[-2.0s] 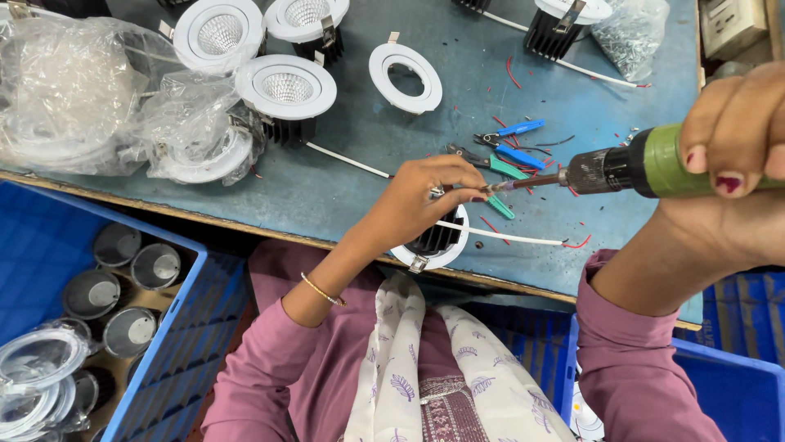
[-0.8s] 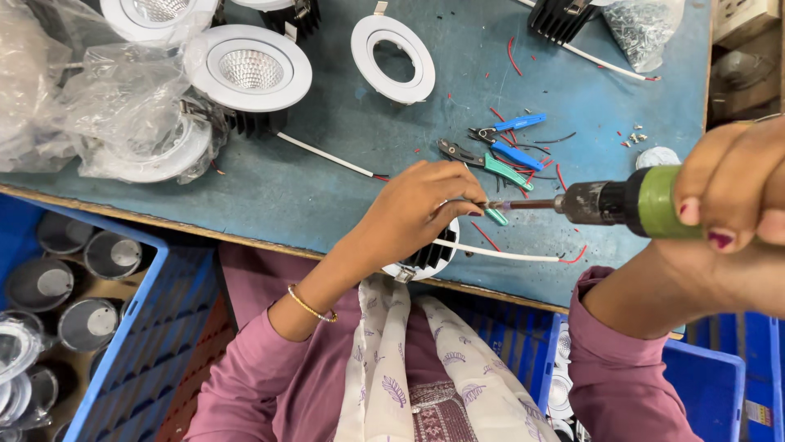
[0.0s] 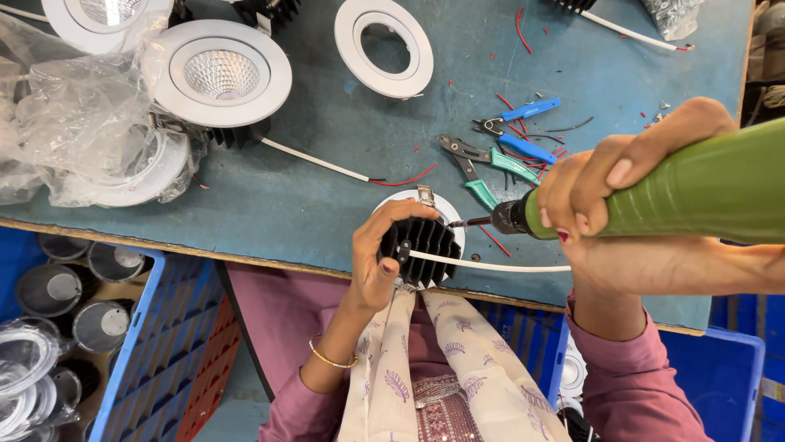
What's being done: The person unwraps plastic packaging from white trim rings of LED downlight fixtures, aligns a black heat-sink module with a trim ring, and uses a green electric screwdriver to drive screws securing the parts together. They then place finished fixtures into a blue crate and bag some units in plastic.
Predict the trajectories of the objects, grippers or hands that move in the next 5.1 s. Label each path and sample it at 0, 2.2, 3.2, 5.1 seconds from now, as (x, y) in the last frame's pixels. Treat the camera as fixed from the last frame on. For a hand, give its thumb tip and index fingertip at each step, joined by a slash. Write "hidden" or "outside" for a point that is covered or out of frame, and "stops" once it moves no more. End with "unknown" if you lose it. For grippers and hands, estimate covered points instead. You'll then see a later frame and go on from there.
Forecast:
green electric screwdriver: (662, 194) (783, 170) outside hidden
left hand: (391, 263)/(426, 215) (411, 211)/(476, 220) (525, 76)/(534, 70) (483, 265)/(470, 233)
right hand: outside/(632, 188) outside outside unknown

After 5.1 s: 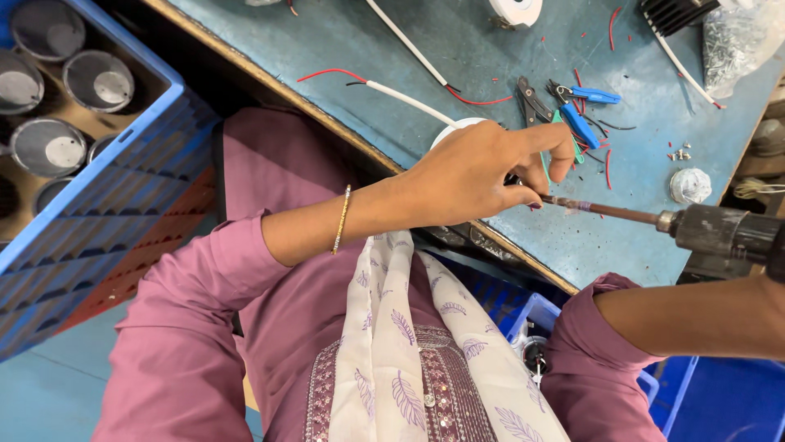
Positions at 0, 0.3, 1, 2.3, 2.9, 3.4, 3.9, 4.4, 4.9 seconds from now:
green electric screwdriver: hidden hidden (647, 259) outside outside stops
downlight with black heat sink: (466, 141) (466, 141) (487, 180) (526, 148) outside outside outside stops
white trim ring: (515, 9) (515, 9) (515, 9) (515, 9) (515, 9) outside (510, 41) (452, 72) (398, 94)
left hand: (538, 205)/(548, 166) (554, 218)/(586, 147) (538, 196)/(537, 167) (536, 171)/(566, 93) outside outside (431, 56)/(448, 40) (372, 89)/(403, 66) (325, 107)/(363, 82)

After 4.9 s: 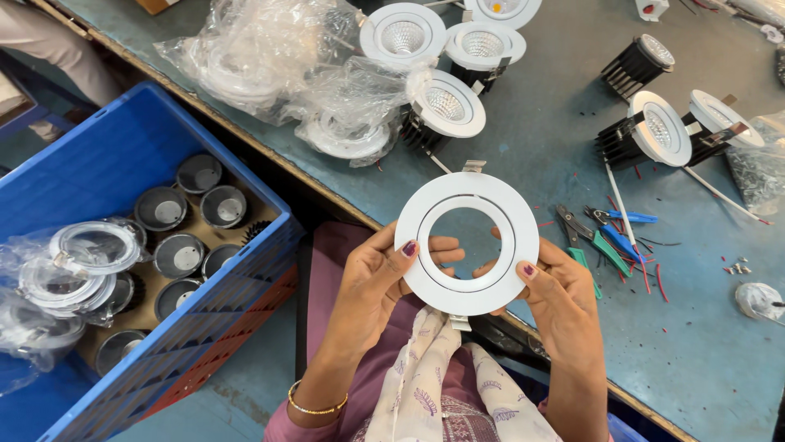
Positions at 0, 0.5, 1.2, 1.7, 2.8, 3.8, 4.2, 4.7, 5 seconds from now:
white trim ring: (466, 243) (407, 227) (406, 234) (465, 232) (410, 311) (406, 322) (403, 301) (383, 308) (374, 295)
small clear plastic bag: (362, 92) (362, 92) (362, 92) (346, 23) (357, 212) (375, 206) (342, 217) (277, 247) (316, 271)
left hand: (410, 242)/(434, 222) (362, 218)/(393, 193) (387, 142)/(370, 103) (294, 16)/(298, 16) (411, 274)/(384, 235) (365, 254)/(330, 223) (310, 260)/(315, 230) (366, 271)/(360, 237) (389, 284)/(384, 242)
right hand: (526, 264)/(500, 236) (473, 239)/(455, 214) (475, 222)/(456, 213) (535, 215)/(510, 204) (436, 235)/(421, 235) (425, 257)/(408, 254) (427, 236)/(408, 231) (421, 248)/(410, 242) (414, 264)/(404, 243)

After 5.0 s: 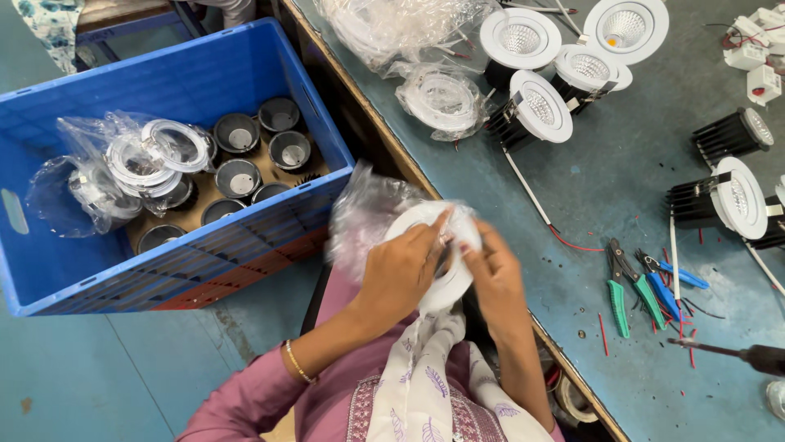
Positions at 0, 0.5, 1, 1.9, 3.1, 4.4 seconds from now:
white trim ring: (432, 255) (428, 225) (432, 246) (452, 147) (455, 97) (455, 97)
small clear plastic bag: (380, 221) (449, 229) (486, 298) (453, 153) (453, 99) (453, 99)
crumpled bundle of plastic wrap: (395, 20) (395, 20) (395, 20) (395, 20) (399, 0) (290, 127)
left hand: (445, 253)/(456, 212) (431, 203)/(444, 187) (504, 291)/(507, 278) (441, 140)/(437, 119) (371, 5)/outside (293, 141)/(271, 113)
right hand: (468, 246)/(463, 227) (461, 275)/(454, 241) (442, 273)/(450, 237) (444, 197)/(451, 133) (450, 20)/(467, 12) (413, 144)/(410, 115)

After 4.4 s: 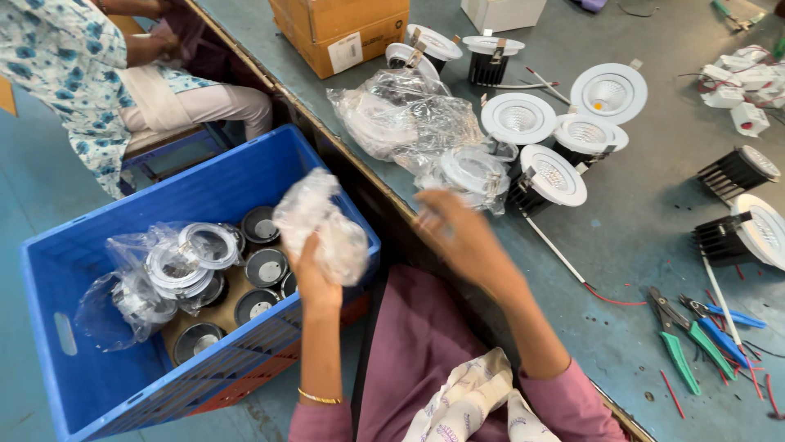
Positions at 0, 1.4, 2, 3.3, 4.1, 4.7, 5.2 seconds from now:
crumpled bundle of plastic wrap: (321, 227) (351, 126) (348, 116) (459, 228) (483, 212) (458, 129) (434, 106)
white trim ring: hidden hidden (416, 110) (617, 229) stops
small clear plastic bag: hidden hidden (418, 112) (617, 231) stops
large clear plastic bag: (405, 119) (419, 106) (427, 116) (393, 122) stops
left hand: (319, 233)/(297, 210) (342, 130)/(318, 116) (333, 131)/(347, 100) (445, 238)/(442, 205) (424, 159)/(417, 107) (449, 150)/(456, 122) (452, 169)/(443, 129)
right hand: (432, 224)/(424, 197) (388, 141)/(382, 120) (388, 101)/(388, 78) (641, 221)/(669, 206) (486, 233)/(495, 189) (455, 122)/(448, 112) (446, 109)/(439, 103)

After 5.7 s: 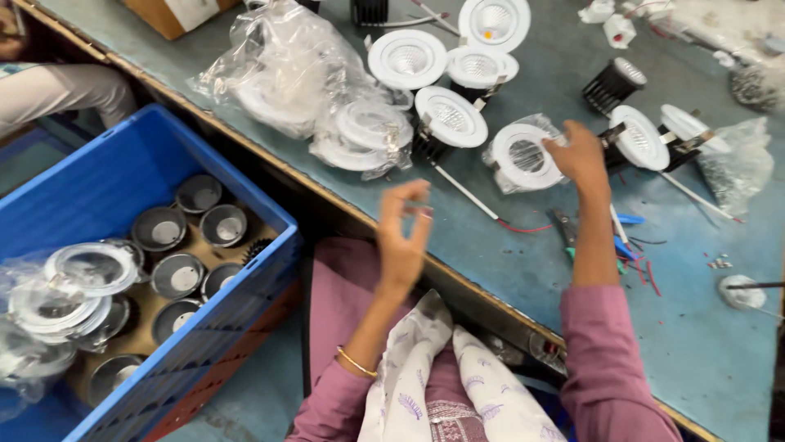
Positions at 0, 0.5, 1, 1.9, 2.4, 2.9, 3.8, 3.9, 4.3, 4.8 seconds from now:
white trim ring: (527, 155) (510, 174) (430, 349) (418, 365) (476, 339) (435, 305) (444, 336) (449, 338) (482, 299) (518, 292)
small clear plastic bag: (525, 156) (519, 176) (433, 344) (425, 358) (483, 324) (469, 296) (475, 336) (480, 334) (491, 292) (304, 288)
left hand: (428, 213)/(422, 186) (489, 185)/(478, 174) (435, 337)/(439, 313) (421, 331)/(422, 308) (441, 308)/(461, 285) (420, 311)/(420, 292) (427, 329)/(431, 315) (434, 330)/(438, 317) (420, 312)/(423, 292) (241, 273)/(234, 274)
right hand: (535, 134)/(555, 117) (553, 174)/(556, 188) (460, 323)/(449, 294) (453, 327)/(451, 326) (535, 297)/(525, 297) (524, 291)/(511, 285) (500, 352)/(490, 329) (501, 352)/(487, 319) (516, 306)/(503, 297) (556, 295)/(537, 295)

